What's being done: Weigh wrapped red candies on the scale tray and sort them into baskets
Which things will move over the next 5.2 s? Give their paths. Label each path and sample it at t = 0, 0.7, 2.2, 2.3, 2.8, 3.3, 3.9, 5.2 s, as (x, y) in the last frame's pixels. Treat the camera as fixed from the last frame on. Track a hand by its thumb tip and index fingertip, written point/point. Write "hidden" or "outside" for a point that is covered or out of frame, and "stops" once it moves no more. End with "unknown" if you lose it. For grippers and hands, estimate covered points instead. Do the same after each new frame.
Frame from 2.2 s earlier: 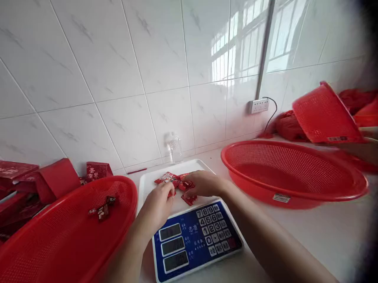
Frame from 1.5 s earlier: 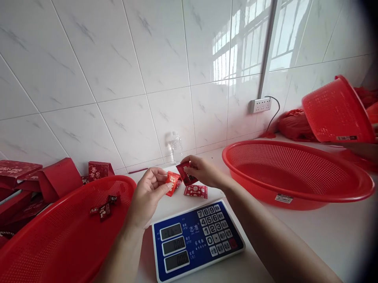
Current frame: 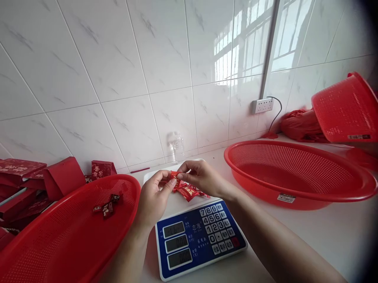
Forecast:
small orange-red candy packet: (173, 176) (175, 172) (177, 175) (177, 174) (178, 176) (167, 181) (166, 182) (176, 197)
left hand: (176, 176)/(178, 179) (175, 170)/(178, 176) (174, 170)/(175, 175) (175, 171)/(175, 178) (176, 172)/(176, 178) (173, 173)/(170, 196) (167, 174)/(169, 198) (180, 190)/(177, 200)
right hand: (174, 176)/(179, 180) (172, 178)/(176, 181) (165, 180)/(181, 186) (165, 178)/(179, 187) (168, 180)/(181, 189) (175, 172)/(182, 188) (175, 176)/(180, 190) (194, 181)/(191, 179)

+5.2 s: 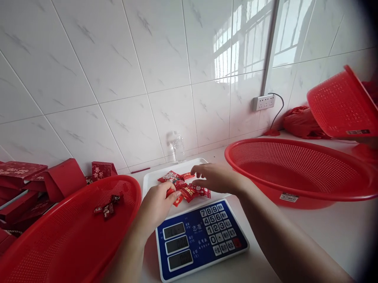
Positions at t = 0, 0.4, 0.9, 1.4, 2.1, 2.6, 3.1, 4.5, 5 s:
small orange-red candy packet: (175, 197) (171, 196) (171, 196) hidden hidden hidden (169, 205) stops
red packet with white pattern: (203, 191) (202, 191) (202, 191) (199, 184) (195, 189) (196, 186) stops
left hand: (179, 190)/(176, 201) (179, 196)/(180, 185) (178, 198)/(177, 180) (188, 199)/(187, 188) (186, 191)/(182, 188) (185, 190)/(182, 191) (179, 188)/(177, 184) (174, 191)/(178, 188) (171, 176)/(170, 172)
right hand: (193, 181)/(191, 179) (193, 190)/(184, 195) (188, 176)/(180, 174) (195, 179)/(192, 177) (185, 179)/(190, 190) unknown

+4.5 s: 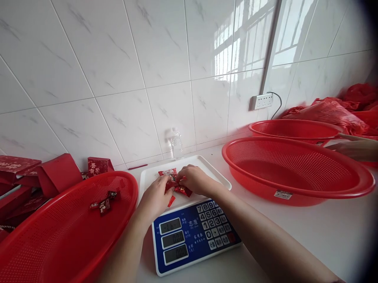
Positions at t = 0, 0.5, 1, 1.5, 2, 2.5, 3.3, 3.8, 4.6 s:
large red packet with gold back: (168, 175) (172, 171) (170, 169) (169, 165) (173, 163) (167, 163) (171, 176) stops
small orange-red candy packet: (171, 201) (171, 201) (171, 201) (171, 201) (171, 201) (171, 201) (167, 190) hidden hidden
red packet with white pattern: (194, 182) (194, 182) (194, 182) (194, 182) (194, 182) (194, 182) (192, 179) (231, 180) (306, 180)
left hand: (171, 187)/(175, 184) (169, 173)/(167, 169) (166, 166)/(165, 162) (169, 168)/(169, 163) (172, 169)/(172, 163) (165, 170)/(164, 163) (166, 190)/(175, 176) (177, 186)/(180, 178) (171, 191)/(179, 181)
right hand: (182, 181)/(176, 185) (177, 162)/(177, 165) (174, 165)/(176, 166) (174, 166)/(173, 167) (172, 167)/(173, 164) (180, 166)/(177, 157) (200, 179)/(185, 179) (237, 140)/(228, 137) unknown

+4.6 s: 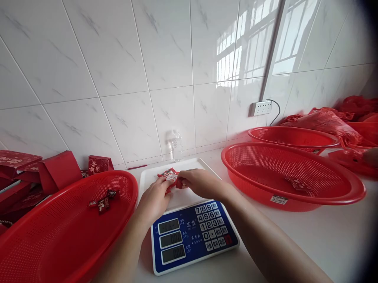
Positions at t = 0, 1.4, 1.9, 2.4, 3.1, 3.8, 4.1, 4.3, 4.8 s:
red packet with gold emblem: hidden (207, 132) (261, 144) (275, 180) stops
slim red wrapped candy: hidden (182, 174) (182, 174) (182, 174) (182, 174) (188, 181) (188, 173) (206, 144) hidden
left hand: (171, 191)/(179, 182) (171, 171)/(168, 165) (173, 172)/(168, 167) (173, 170)/(168, 167) (180, 188)/(181, 182) (177, 189)/(176, 178) (167, 190)/(173, 178) (164, 190)/(173, 181) (164, 175)/(164, 165)

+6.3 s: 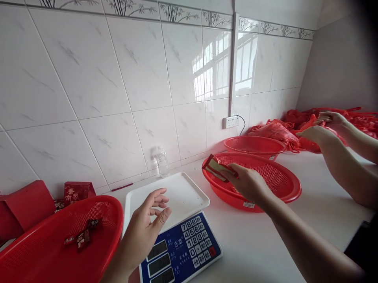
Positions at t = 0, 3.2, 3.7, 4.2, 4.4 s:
large red packet with gold back: (219, 170) (233, 190) stops
dark red candy with cream label: (83, 239) hidden hidden (151, 260) (149, 266)
black and red wrapped candy: (93, 224) (163, 211) (166, 210) stops
tiny red wrapped candy: (70, 241) hidden (166, 198) (163, 195) (163, 195)
left hand: (168, 204)/(166, 191) (157, 209)/(157, 199) (165, 201)/(169, 194) (160, 227)/(161, 228) (159, 231)/(160, 232)

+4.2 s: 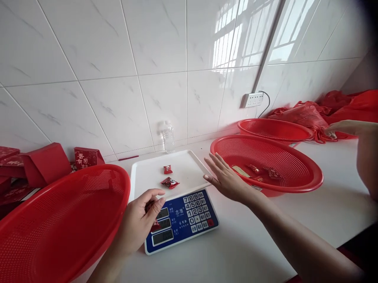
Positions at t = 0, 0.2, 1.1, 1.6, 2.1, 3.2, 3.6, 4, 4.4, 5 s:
dark red candy with cream label: (155, 226) (155, 229) (167, 233) (169, 189) (162, 165) (165, 165) (165, 168) (167, 176) (165, 172) (168, 169)
left hand: (165, 198)/(165, 198) (163, 201)/(164, 201) (175, 205)/(177, 207) (161, 168)/(166, 173) (160, 160)/(157, 156) (168, 167)/(160, 159) (170, 168)/(169, 166) (160, 164)/(161, 183) (158, 163)/(163, 172) (172, 170)/(169, 167)
right hand: (203, 177)/(202, 158) (181, 170)/(182, 154) (190, 199)/(184, 188) (165, 197)/(171, 205) (165, 169)/(166, 177) (169, 166)/(174, 172) (168, 170)/(175, 173) (170, 167)/(179, 187) (171, 163)/(175, 183) (167, 167)/(170, 172)

